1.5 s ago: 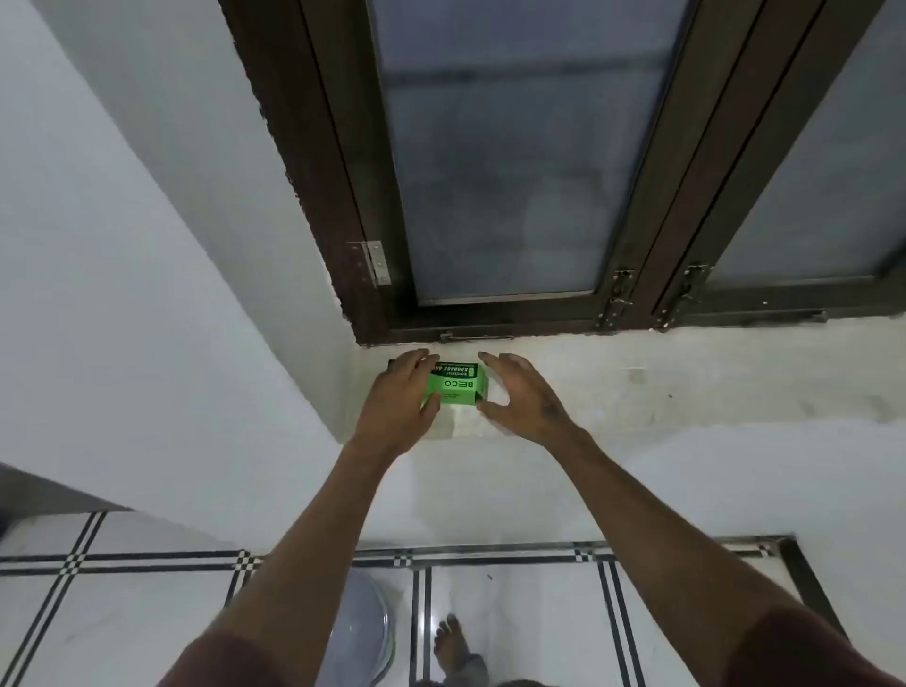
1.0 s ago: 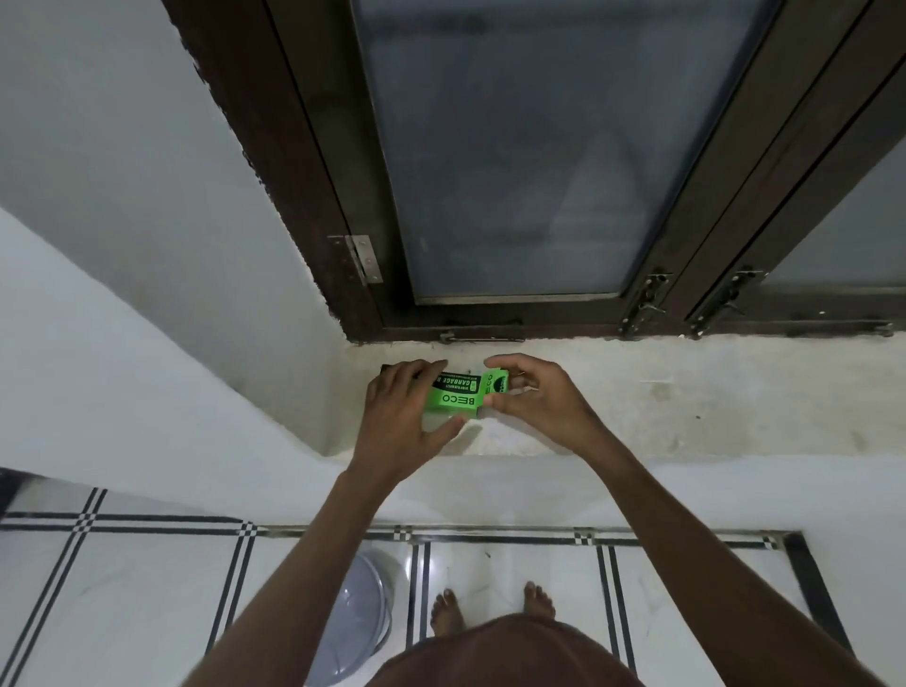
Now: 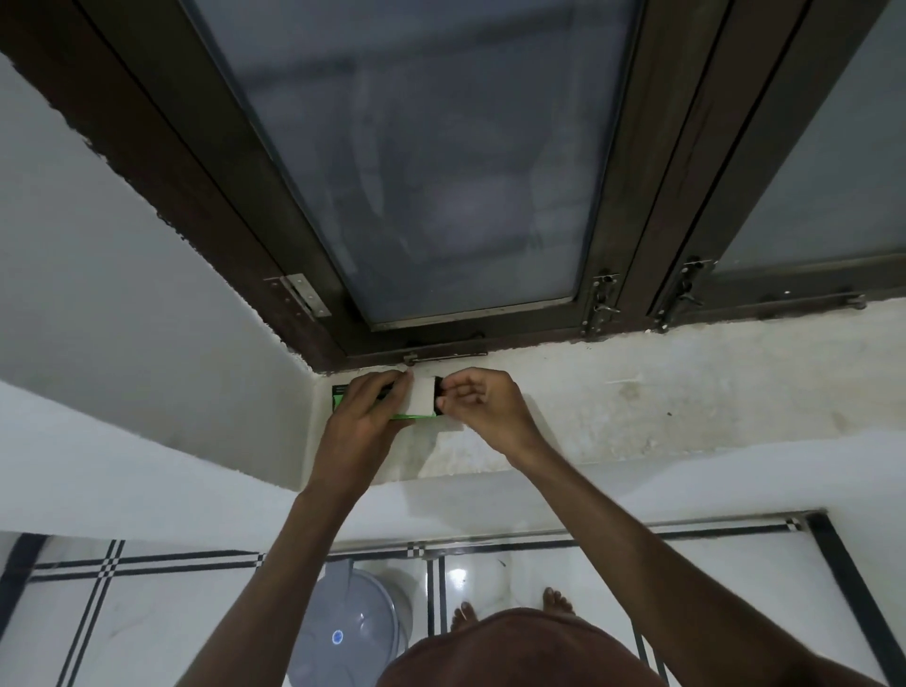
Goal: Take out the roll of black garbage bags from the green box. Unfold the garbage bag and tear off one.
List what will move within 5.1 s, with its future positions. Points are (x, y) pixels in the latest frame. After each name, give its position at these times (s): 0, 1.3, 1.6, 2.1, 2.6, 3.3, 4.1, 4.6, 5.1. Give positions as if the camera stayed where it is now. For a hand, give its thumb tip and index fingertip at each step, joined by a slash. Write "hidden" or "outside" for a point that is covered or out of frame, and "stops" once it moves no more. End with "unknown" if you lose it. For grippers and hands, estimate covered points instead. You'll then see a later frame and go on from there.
green garbage bag box: (382, 399) (370, 408) stops
roll of black garbage bags: hidden (478, 406) (481, 405) (486, 414) (514, 438) (468, 418) (464, 426) (453, 424) (485, 414)
single black garbage bag: hidden hidden hidden hidden hidden (548, 389) (577, 396) (578, 402) (592, 425)
left hand: (397, 424)/(399, 379) (382, 438)/(391, 391) (391, 440)/(390, 378) (477, 462)/(475, 466) (503, 396)/(517, 407) (491, 387)/(499, 392) (486, 394)/(483, 391) (475, 391)/(481, 393) (512, 404)/(509, 376)
right hand: (438, 403)/(441, 388) (533, 405)/(527, 392) (488, 386)/(490, 363) (479, 411)/(486, 404) (530, 425)/(524, 430) (599, 368)/(581, 348) (677, 378)/(661, 341) (703, 379)/(675, 342) (540, 430)/(526, 369)

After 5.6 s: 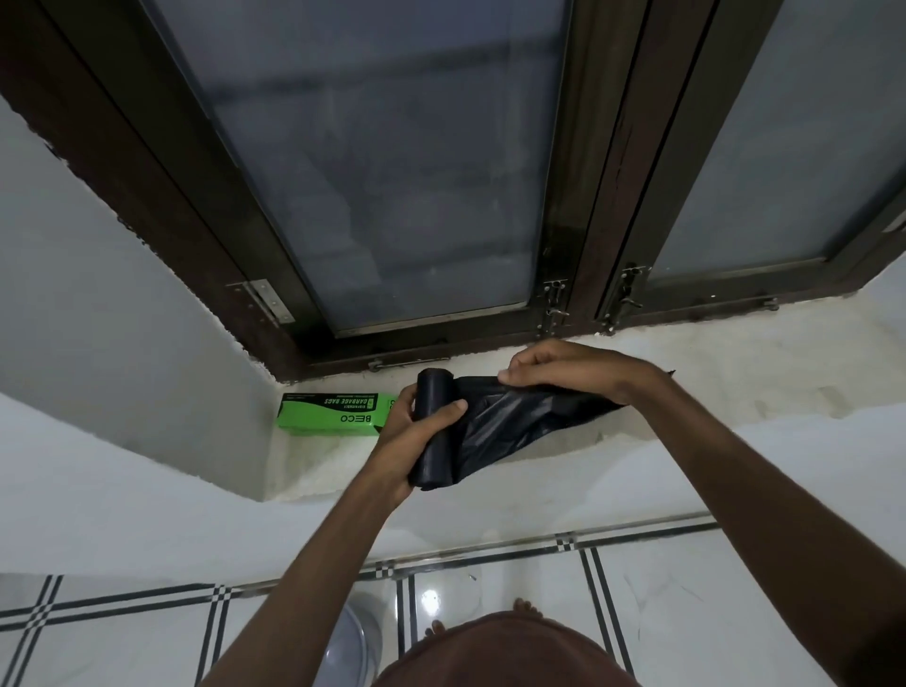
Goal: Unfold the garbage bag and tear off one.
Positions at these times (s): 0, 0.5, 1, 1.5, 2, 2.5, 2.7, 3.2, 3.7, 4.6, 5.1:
roll of black garbage bags: (435, 428) (424, 431) (423, 419) (418, 428) (448, 411) (430, 416) (426, 409) (424, 398) (429, 393) (438, 395) (402, 393)
single black garbage bag: (535, 411) (513, 406) (512, 394) (517, 393) (571, 426) (578, 409) (574, 404) (579, 405) (585, 405) (599, 428) (629, 439)
left hand: (467, 402)/(444, 385) (447, 389)/(450, 396) (441, 386)/(431, 382) (438, 397)/(445, 403) (472, 393)/(467, 381) (457, 388)/(451, 382) (446, 381)/(448, 374) (441, 358)/(444, 365) (448, 354)/(445, 363) (455, 359)/(450, 361) (421, 356)/(414, 363)
right hand: (499, 382)/(508, 397) (518, 373)/(519, 380) (536, 364)/(545, 380) (555, 373)/(552, 375) (492, 401)/(489, 387) (512, 394)/(513, 395) (509, 377)/(515, 387) (501, 369)/(511, 380) (505, 365)/(516, 378) (508, 376)/(513, 380) (524, 357)/(523, 361)

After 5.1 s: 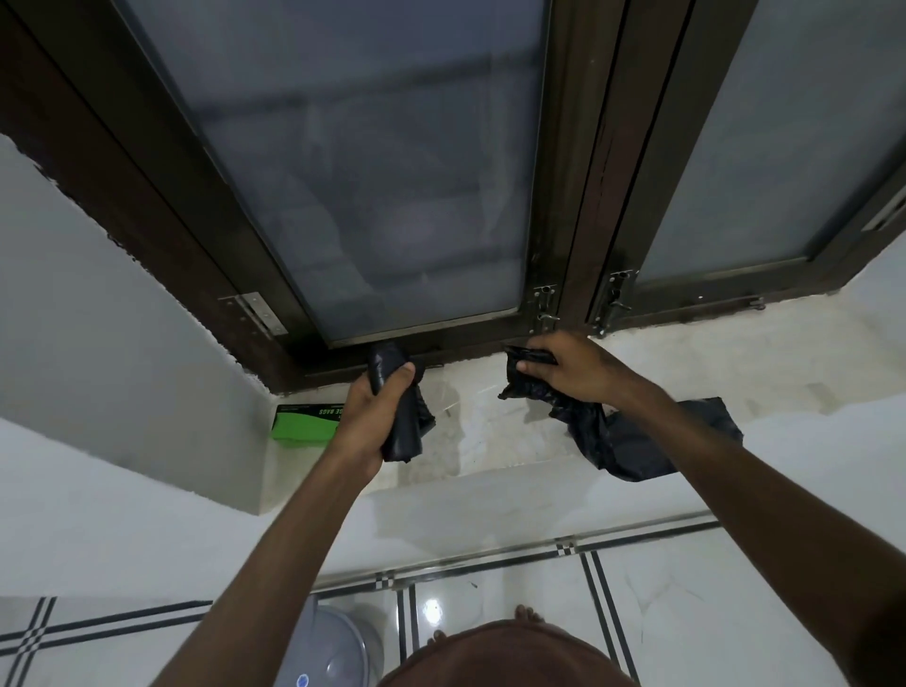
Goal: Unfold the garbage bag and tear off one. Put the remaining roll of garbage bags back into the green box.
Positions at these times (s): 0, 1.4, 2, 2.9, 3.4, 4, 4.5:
roll of black garbage bags: (396, 402) (424, 395) (407, 408) (386, 409) (381, 381) (451, 384) (406, 395)
single black garbage bag: (623, 442) (527, 456) (562, 312) (541, 368) (531, 365) stops
left hand: (414, 365)/(408, 372) (450, 371)/(445, 368) (428, 375)/(423, 373) (402, 374)/(403, 376) (376, 352)/(390, 352) (389, 418)/(380, 386) (315, 376)/(342, 364)
right hand: (517, 363)/(516, 367) (505, 357)/(505, 371) (498, 232)/(524, 232) (530, 383)/(523, 365) (401, 406)/(402, 379) (472, 399)/(470, 377) (430, 414)/(429, 381)

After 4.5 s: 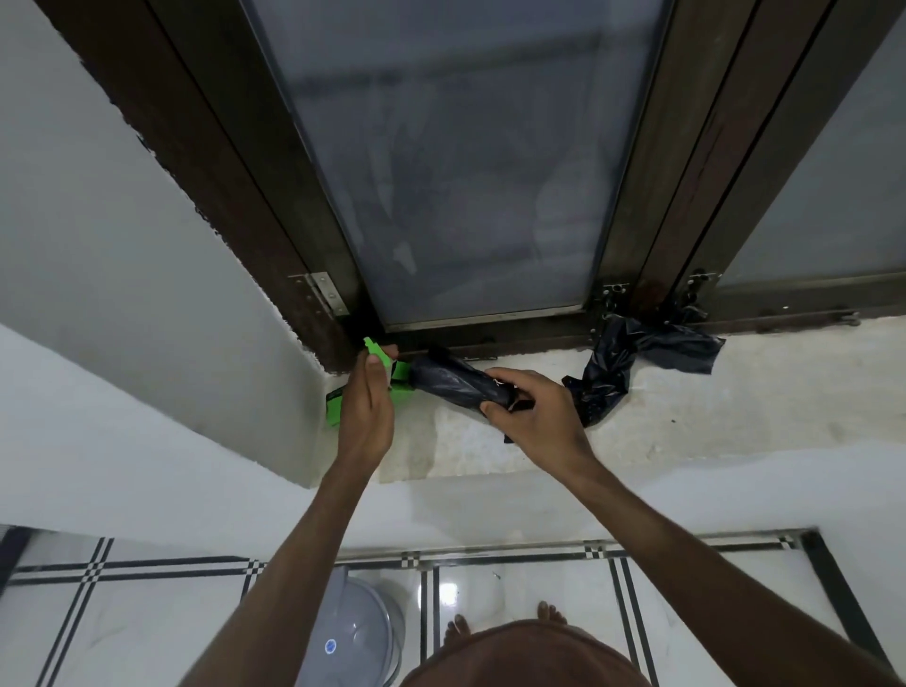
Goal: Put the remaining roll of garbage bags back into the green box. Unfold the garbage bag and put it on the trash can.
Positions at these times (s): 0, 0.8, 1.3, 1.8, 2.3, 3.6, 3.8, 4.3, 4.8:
green garbage bag box: (368, 392) (396, 398) (394, 407) (400, 400) (399, 402) (380, 408) (374, 413) stops
single black garbage bag: (609, 371) (609, 371) (609, 371) (609, 371) (609, 371) (609, 371) (638, 375) (690, 387) (512, 592)
left hand: (374, 359)/(399, 349) (429, 363)/(444, 370) (435, 392)/(448, 384) (402, 424)/(407, 377) (411, 430)/(409, 383) (438, 422)/(431, 359) (518, 417)/(522, 382) (579, 405)/(570, 385) (363, 487)/(383, 499)
right hand: (484, 407)/(485, 373) (449, 415)/(441, 375) (462, 409)/(454, 381) (451, 385)/(450, 372) (440, 392)/(441, 382) (564, 361)/(544, 351) (670, 368)/(678, 331) (684, 373)/(685, 371) (631, 495)/(643, 535)

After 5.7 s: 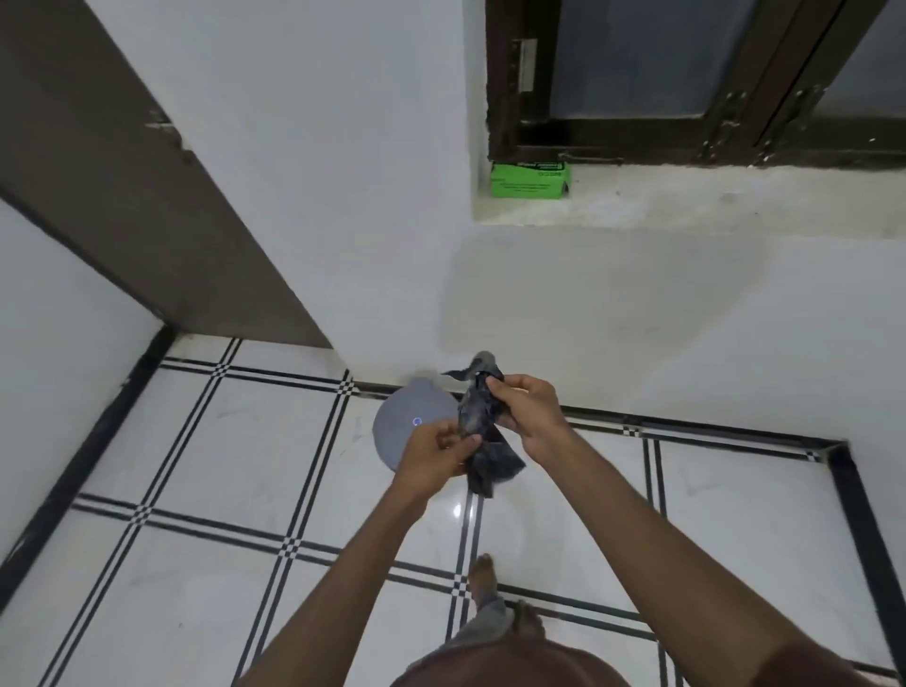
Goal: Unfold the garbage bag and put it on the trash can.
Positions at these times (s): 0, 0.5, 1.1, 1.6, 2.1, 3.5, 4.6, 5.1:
single black garbage bag: (483, 425) (410, 435) (297, 405) (303, 382) (279, 348) (266, 312) (258, 349) (305, 313)
left hand: (479, 434)/(479, 437) (361, 412)/(376, 416) (308, 383)/(314, 365) (296, 374)/(314, 384) (286, 327)/(299, 326) (266, 306)/(258, 293) (268, 315)/(270, 305) (310, 352)/(327, 353)
right hand: (487, 380)/(491, 385) (457, 397)/(455, 402) (394, 389)/(389, 377) (363, 342)/(366, 329) (348, 399)/(336, 394) (356, 291)/(368, 310) (340, 343)/(346, 354) (372, 292)/(362, 296)

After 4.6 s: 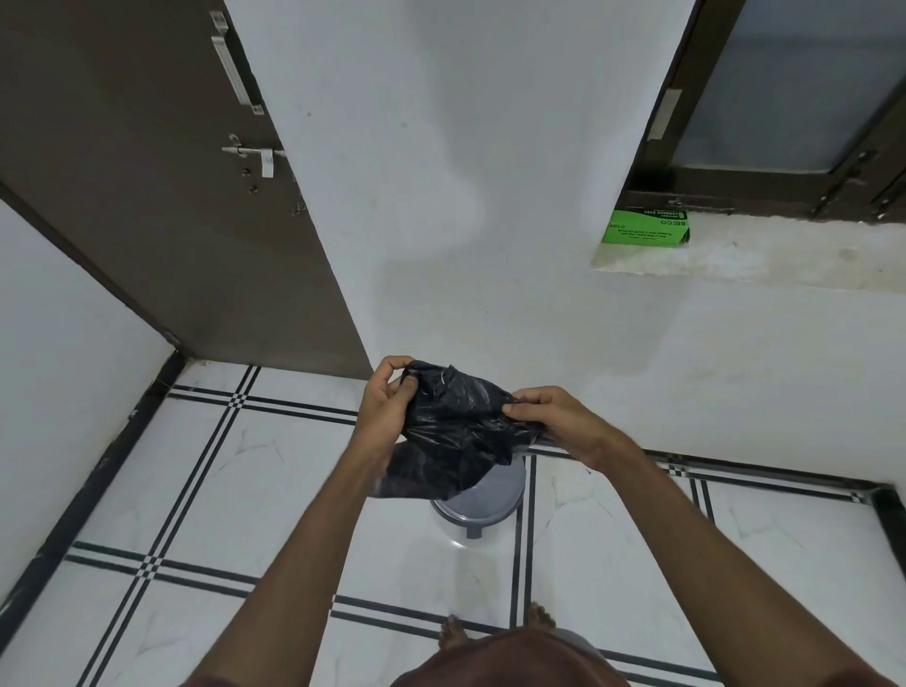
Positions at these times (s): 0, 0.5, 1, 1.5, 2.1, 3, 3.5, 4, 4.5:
single black garbage bag: (452, 428) (498, 384) (500, 403) (473, 450) (488, 425) (484, 438) (441, 451) (433, 468) (463, 437)
left hand: (416, 375)/(423, 365) (472, 421)/(477, 417) (477, 428)/(470, 429) (440, 374)/(450, 379) (439, 406)/(428, 390) (429, 398)/(429, 412) (461, 381)/(458, 403) (438, 373)/(430, 408) (464, 383)/(462, 386)
right hand: (502, 410)/(500, 420) (531, 351)/(517, 354) (585, 347)/(567, 363) (488, 431)/(477, 430) (549, 385)/(538, 405) (541, 406)/(559, 390) (460, 441)/(465, 417) (506, 399)/(498, 406) (478, 408)/(477, 409)

